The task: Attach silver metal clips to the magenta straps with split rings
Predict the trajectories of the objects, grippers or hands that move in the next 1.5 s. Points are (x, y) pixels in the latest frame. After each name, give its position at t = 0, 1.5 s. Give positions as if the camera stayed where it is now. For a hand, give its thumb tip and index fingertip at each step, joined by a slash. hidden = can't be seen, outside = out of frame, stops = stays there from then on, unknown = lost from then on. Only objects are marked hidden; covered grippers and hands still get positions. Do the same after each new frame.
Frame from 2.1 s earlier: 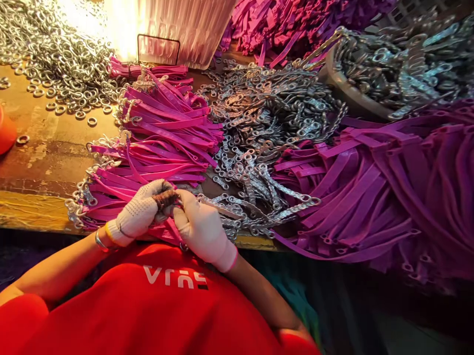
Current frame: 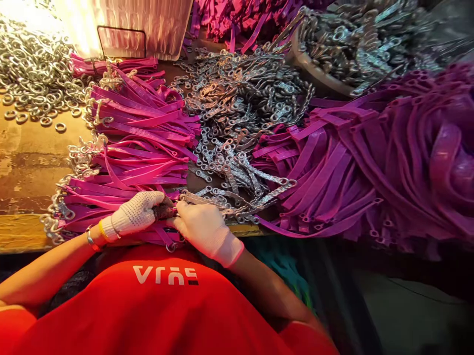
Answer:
left hand: (171, 210)/(168, 211) (166, 204)/(162, 187)
right hand: (175, 213)/(182, 211) (172, 207)/(162, 190)

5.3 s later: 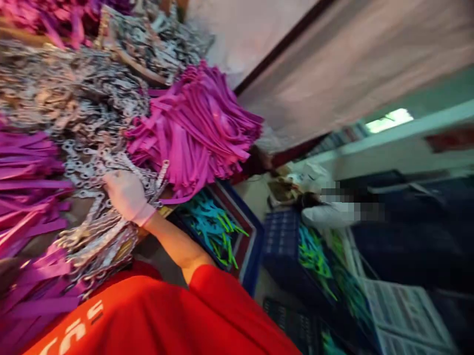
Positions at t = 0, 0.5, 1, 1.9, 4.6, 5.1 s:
magenta strap: hidden hidden (57, 329) outside (40, 324) (25, 340)

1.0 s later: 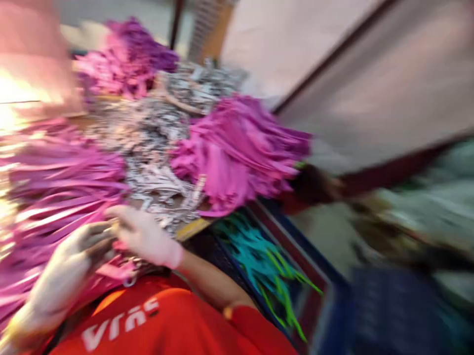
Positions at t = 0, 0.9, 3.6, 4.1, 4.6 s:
magenta strap: (115, 268) (92, 287) (100, 272) (92, 278) hidden
left hand: (122, 229)/(121, 224) (109, 255)/(106, 266) unknown
right hand: (108, 229)/(94, 219) (111, 251)/(105, 253) (108, 258)/(120, 247) (156, 193)/(154, 190) (109, 239)/(103, 230)

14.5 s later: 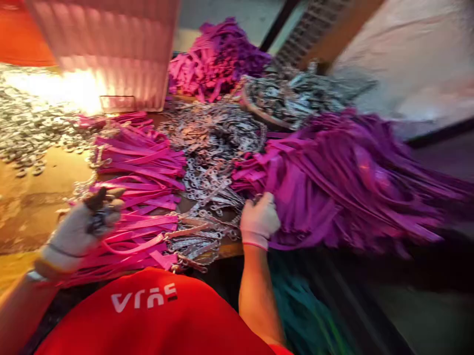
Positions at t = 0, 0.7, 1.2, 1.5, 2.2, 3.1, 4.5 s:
bunch of metal split rings: (96, 223) (150, 252) (140, 246) (143, 245) (131, 231) hidden (152, 231)
magenta strap: hidden hidden hidden hidden hidden (176, 199) (160, 238)
left hand: (113, 190)/(127, 191) (164, 227)/(167, 223) (153, 222)/(153, 234) (153, 219)/(154, 231) (146, 208)/(150, 213) (170, 211)/(172, 211) (152, 229)/(156, 233)
right hand: (252, 202)/(261, 199) (156, 231)/(149, 222) (155, 219)/(157, 214) (157, 223)/(154, 226) (181, 209)/(178, 209) (175, 237)/(173, 237) (166, 224)/(165, 225)

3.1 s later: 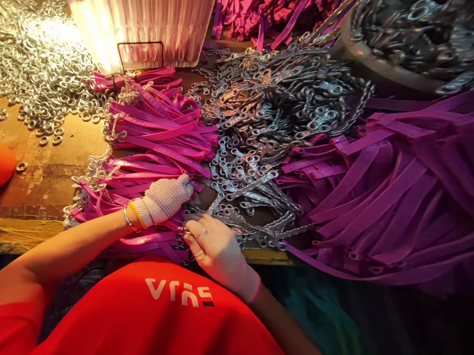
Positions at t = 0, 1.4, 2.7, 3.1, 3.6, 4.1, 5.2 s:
bunch of metal split rings: hidden (163, 219) hidden (155, 232) (155, 238) (160, 233) (157, 216)
magenta strap: (196, 185) (171, 227) (165, 250) (166, 252) (167, 255) (173, 252) (172, 248)
left hand: (186, 198)/(189, 198) (163, 216)/(167, 222) unknown
right hand: (188, 232)/(186, 230) (180, 214)/(178, 214) (170, 210)/(164, 202) (177, 209)/(173, 199) (173, 222)/(177, 231) (182, 222)/(187, 229) (184, 206)/(178, 199)

